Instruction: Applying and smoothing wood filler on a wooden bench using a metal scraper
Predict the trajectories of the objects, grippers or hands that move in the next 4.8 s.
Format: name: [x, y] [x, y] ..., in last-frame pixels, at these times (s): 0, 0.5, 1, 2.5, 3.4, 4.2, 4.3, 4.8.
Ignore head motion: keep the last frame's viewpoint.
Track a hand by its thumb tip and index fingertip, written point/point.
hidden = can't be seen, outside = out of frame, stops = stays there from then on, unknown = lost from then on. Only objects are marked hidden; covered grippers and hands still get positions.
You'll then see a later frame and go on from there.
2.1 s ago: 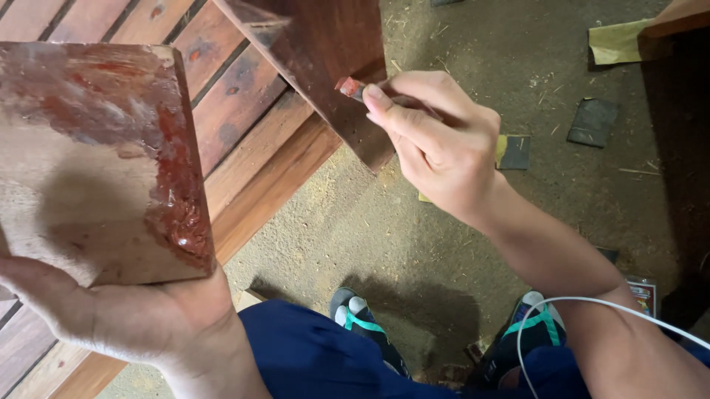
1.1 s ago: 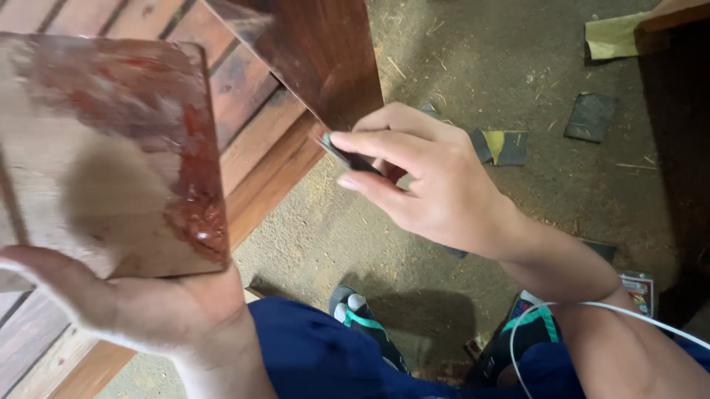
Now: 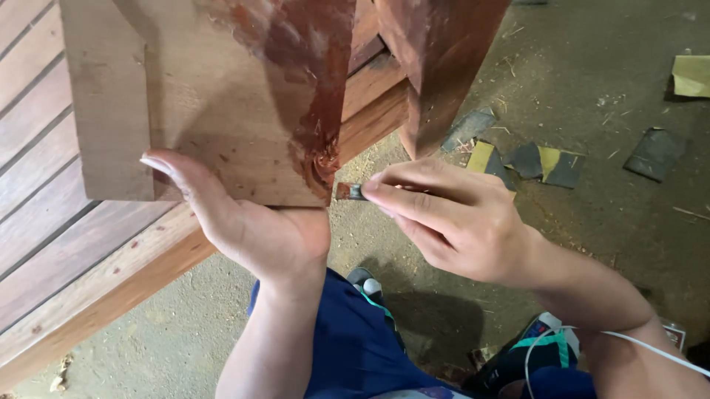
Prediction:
wooden palette board smeared with red filler: [205, 89] [191, 91] hidden [353, 266] [267, 235] [248, 240] [244, 240] [248, 248]
narrow metal scraper: [383, 194] [447, 158] [485, 116] [445, 142] [414, 257] [384, 282] [380, 282] [421, 242]
left hand: [156, 177]/[165, 108] [96, 307]/[92, 215] unknown
right hand: [386, 200]/[369, 189] [430, 151]/[428, 148] [480, 108]/[488, 104] [443, 149]/[449, 130] [420, 274]/[403, 258] [398, 297]/[375, 281] [395, 296]/[372, 278] [414, 254]/[394, 240]

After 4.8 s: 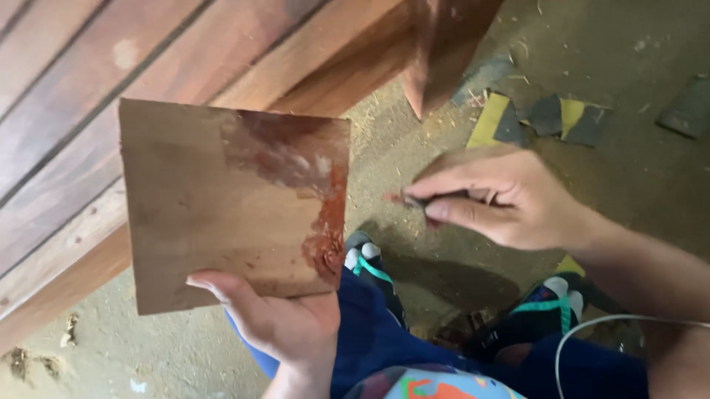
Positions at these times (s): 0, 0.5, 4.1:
narrow metal scraper: [438, 199] [412, 216] outside
right hand: [429, 214]/[407, 198] [410, 225]/[379, 221] outside

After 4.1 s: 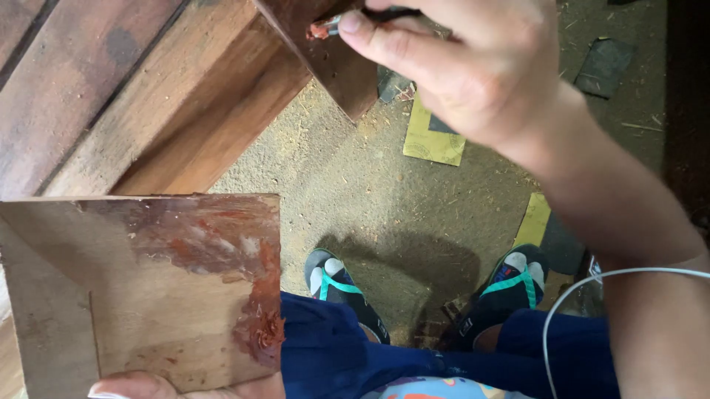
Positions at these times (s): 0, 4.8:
narrow metal scraper: [372, 16] outside
right hand: [358, 11]/[355, 20] outside

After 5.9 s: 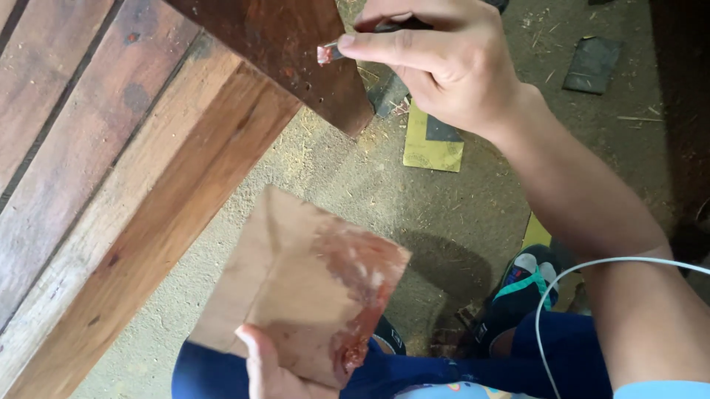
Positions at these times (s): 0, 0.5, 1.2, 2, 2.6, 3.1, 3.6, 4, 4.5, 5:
wooden palette board smeared with red filler: [300, 288] [294, 291] [285, 295] [279, 294] [277, 292] [245, 291] [210, 290] [97, 268] [87, 279] [98, 283]
narrow metal scraper: [377, 33] [359, 68] [397, 63] [361, 58] [367, 92] [360, 61] [354, 97] [326, 244] [313, 260] [300, 267]
left hand: [244, 325]/[271, 285] [236, 335]/[261, 283] [220, 341]/[266, 281] [216, 334]/[263, 278] [209, 337]/[253, 280] unknown
right hand: [367, 33]/[348, 43] [360, 69]/[349, 57] [379, 62]/[370, 53] [357, 55]/[349, 52] [352, 90]/[345, 74] [352, 60]/[344, 46] [334, 105]/[330, 80] [303, 249]/[303, 239] [290, 268]/[286, 256] [288, 265]/[271, 259]

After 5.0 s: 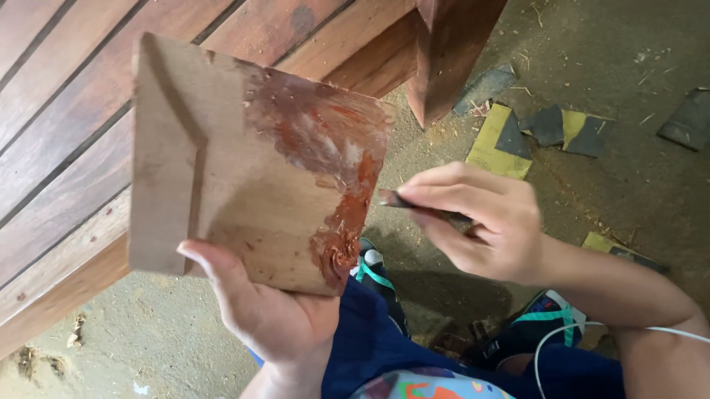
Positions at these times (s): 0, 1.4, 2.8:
wooden palette board smeared with red filler: [255, 168] [426, 268] hidden
narrow metal scraper: [430, 212] [496, 64] [473, 101]
left hand: [186, 254]/[207, 172] [296, 251]/[304, 211] unknown
right hand: [415, 208]/[406, 196] [497, 68]/[490, 50] [469, 89]/[481, 60]

